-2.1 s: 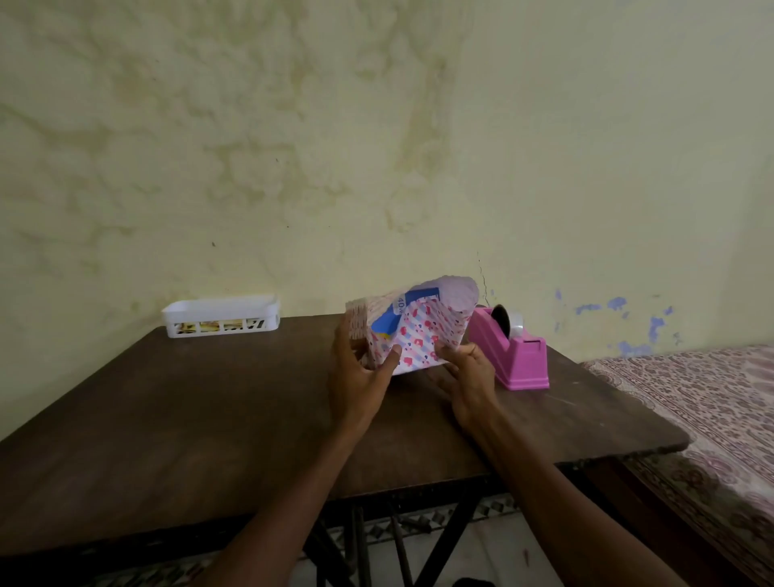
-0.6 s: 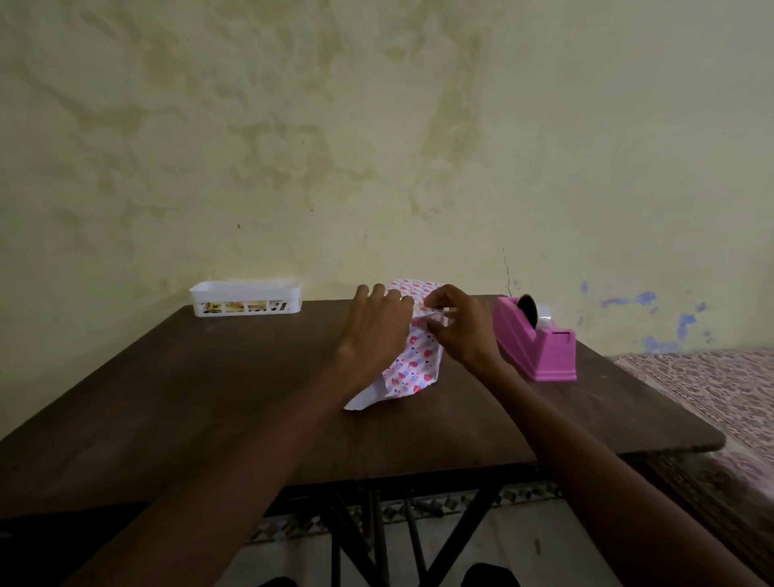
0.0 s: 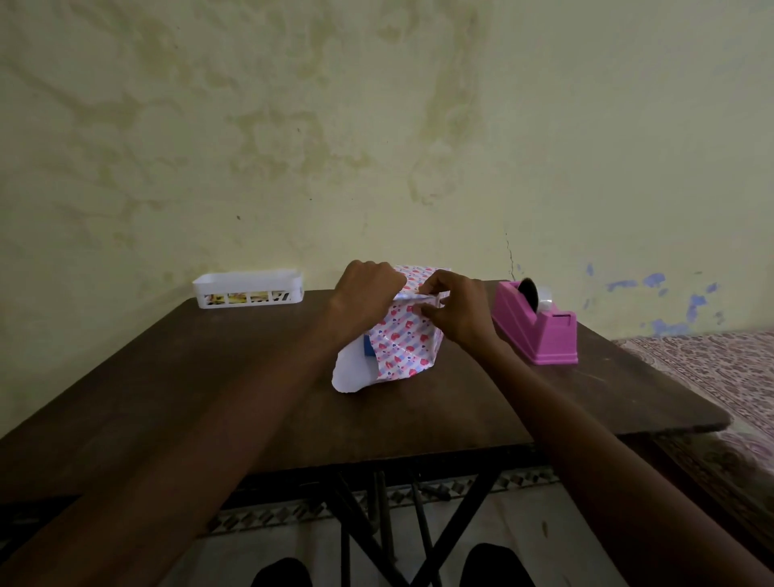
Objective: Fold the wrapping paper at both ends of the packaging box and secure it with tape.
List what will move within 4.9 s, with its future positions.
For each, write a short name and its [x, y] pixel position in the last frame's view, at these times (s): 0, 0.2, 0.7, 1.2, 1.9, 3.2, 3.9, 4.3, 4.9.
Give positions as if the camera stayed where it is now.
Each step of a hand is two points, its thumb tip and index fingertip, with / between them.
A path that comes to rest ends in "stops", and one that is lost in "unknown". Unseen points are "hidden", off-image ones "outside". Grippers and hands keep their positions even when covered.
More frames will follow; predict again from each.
box in heart-patterned wrapping paper: [399, 324] [398, 325] [400, 325] [406, 325] [419, 327] [441, 327] stops
left hand: [398, 290]/[394, 279] [400, 288]/[396, 277] [408, 270]/[400, 266] [422, 283]/[411, 273] [443, 284]/[430, 268] [453, 295]/[447, 275] stops
right hand: [419, 306]/[423, 297] [419, 306]/[422, 297] [419, 307]/[421, 295] [423, 307]/[436, 284] [439, 307]/[445, 288] [552, 313]/[560, 304] [559, 313]/[556, 314] [570, 326]/[568, 320] [559, 325]/[566, 334]

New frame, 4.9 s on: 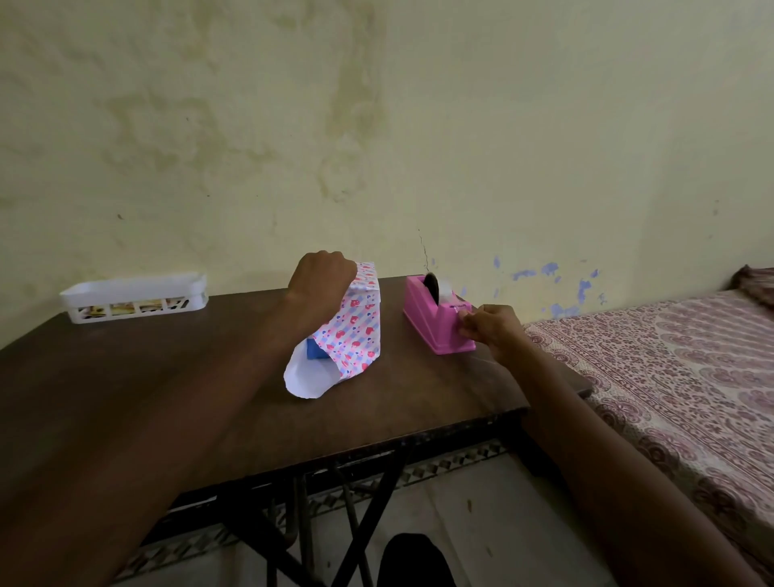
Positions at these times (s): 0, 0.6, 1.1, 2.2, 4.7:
piece of clear tape: [464, 310] [477, 320] [373, 323] [346, 302] hidden
right hand: [457, 314]/[464, 322] [477, 321]/[480, 330] [374, 325]/[373, 328] [348, 296]/[350, 313] [451, 302]/[454, 304]

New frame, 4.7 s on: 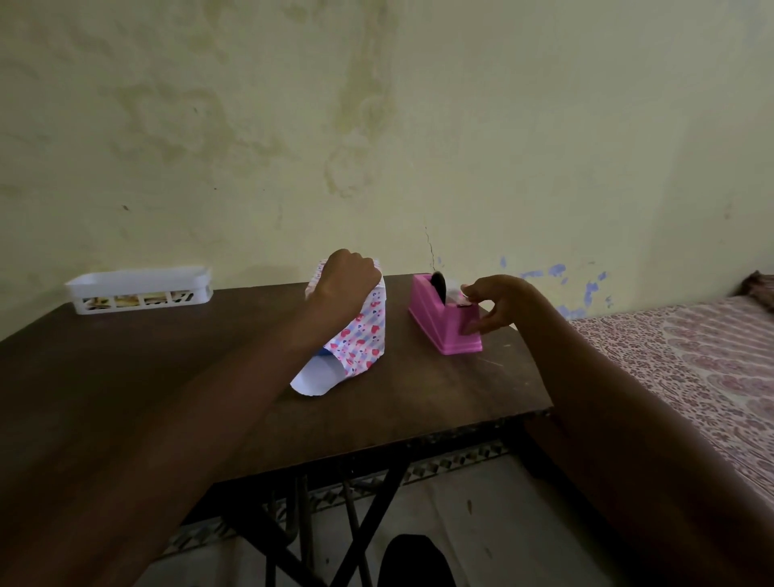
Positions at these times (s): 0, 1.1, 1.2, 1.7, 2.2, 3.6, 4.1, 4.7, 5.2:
box in heart-patterned wrapping paper: [348, 323] [350, 323] [350, 323] [350, 323] [306, 310] [286, 322] [286, 322] [288, 324] [293, 318]
piece of clear tape: hidden [466, 311] [460, 314] [422, 331] [341, 313] [296, 312] [300, 310] [298, 309] hidden
left hand: [358, 291]/[356, 274] [367, 292]/[362, 280] [365, 292]/[359, 282] [356, 292]/[356, 271] [272, 286]/[265, 287] [293, 317]/[286, 311] [291, 312]/[288, 307] [294, 310]/[291, 279] [304, 326]/[295, 281]
right hand: [459, 302]/[462, 304] [460, 316]/[467, 321] [464, 328]/[479, 331] [423, 332]/[423, 336] [345, 312]/[342, 315] [320, 311]/[309, 301] [307, 308]/[306, 301] [306, 328]/[304, 303] [298, 341]/[292, 322]

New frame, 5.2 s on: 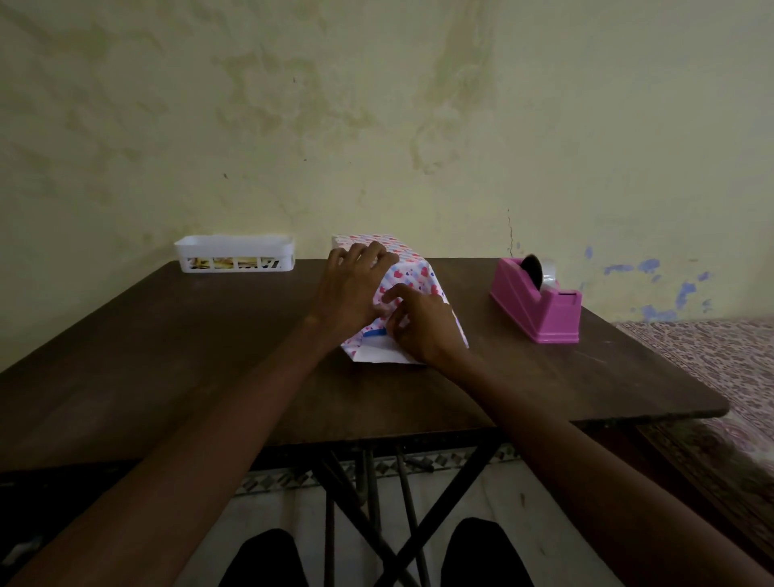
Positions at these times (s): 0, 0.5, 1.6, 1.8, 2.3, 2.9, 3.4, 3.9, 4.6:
box in heart-patterned wrapping paper: [388, 293] [388, 295] [386, 296] [386, 298] [386, 298] [383, 293] [369, 294] [376, 302] [379, 303]
left hand: [398, 302]/[392, 256] [387, 308]/[391, 257] [388, 306]/[393, 254] [385, 307]/[393, 255] [383, 307]/[392, 256] [385, 304]/[390, 253] [361, 272]/[343, 233] [367, 281]/[365, 260] [360, 283]/[363, 260]
right hand: [391, 315]/[386, 296] [376, 326]/[378, 296] [377, 320]/[384, 285] [374, 318]/[390, 275] [369, 319]/[387, 298] [391, 310]/[395, 296] [417, 280]/[418, 281] [424, 286]/[412, 260] [444, 298]/[438, 281]

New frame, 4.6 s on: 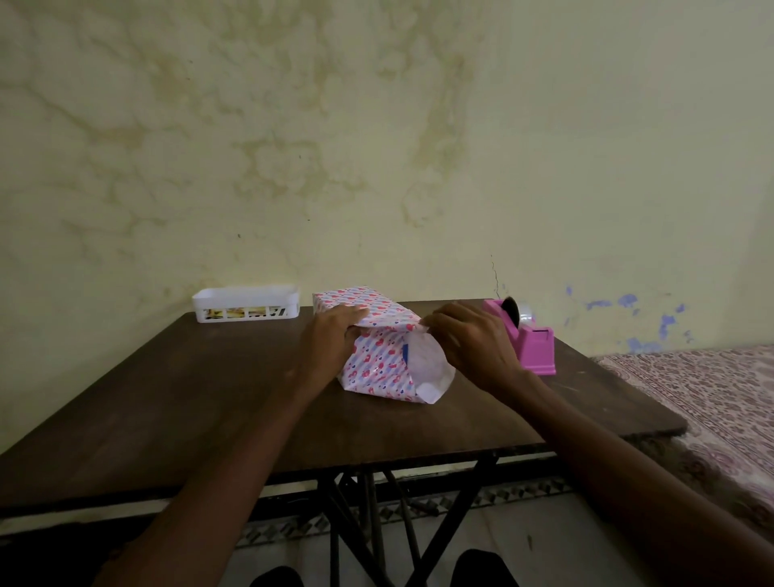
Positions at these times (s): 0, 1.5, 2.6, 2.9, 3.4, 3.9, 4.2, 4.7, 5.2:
left hand: [360, 327]/[362, 307] [363, 341]/[367, 312] [369, 325]/[366, 310] [369, 337]/[366, 309] [368, 336]/[368, 309] [373, 339]/[358, 273] [392, 362]/[374, 292] [405, 354]/[375, 306] [416, 335]/[391, 291]
right hand: [431, 337]/[425, 324] [423, 369]/[405, 333] [405, 367]/[394, 362] [404, 367]/[387, 359] [405, 319]/[418, 297] [408, 306]/[402, 298] [394, 300]/[369, 293] [453, 283]/[439, 283] [437, 367]/[444, 348]

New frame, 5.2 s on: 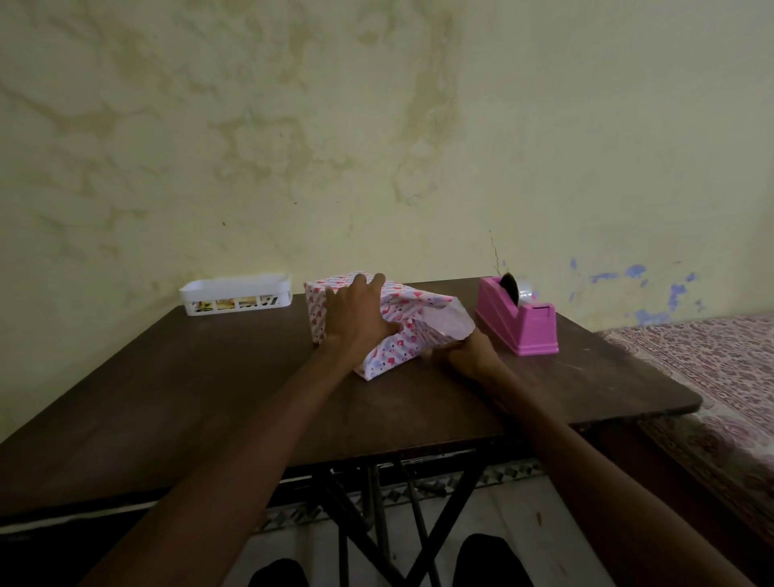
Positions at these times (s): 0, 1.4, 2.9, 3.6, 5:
box in heart-patterned wrapping paper: [380, 321] [379, 321] [412, 315] stops
piece of clear tape: hidden hidden hidden [542, 313] [431, 344]
left hand: [407, 319]/[379, 273] [411, 315]/[380, 289] [441, 307]/[414, 283] stops
right hand: [431, 351]/[439, 331] [415, 337]/[433, 318] [534, 296]/[532, 303] [540, 325]/[551, 328] [432, 344]/[429, 348]

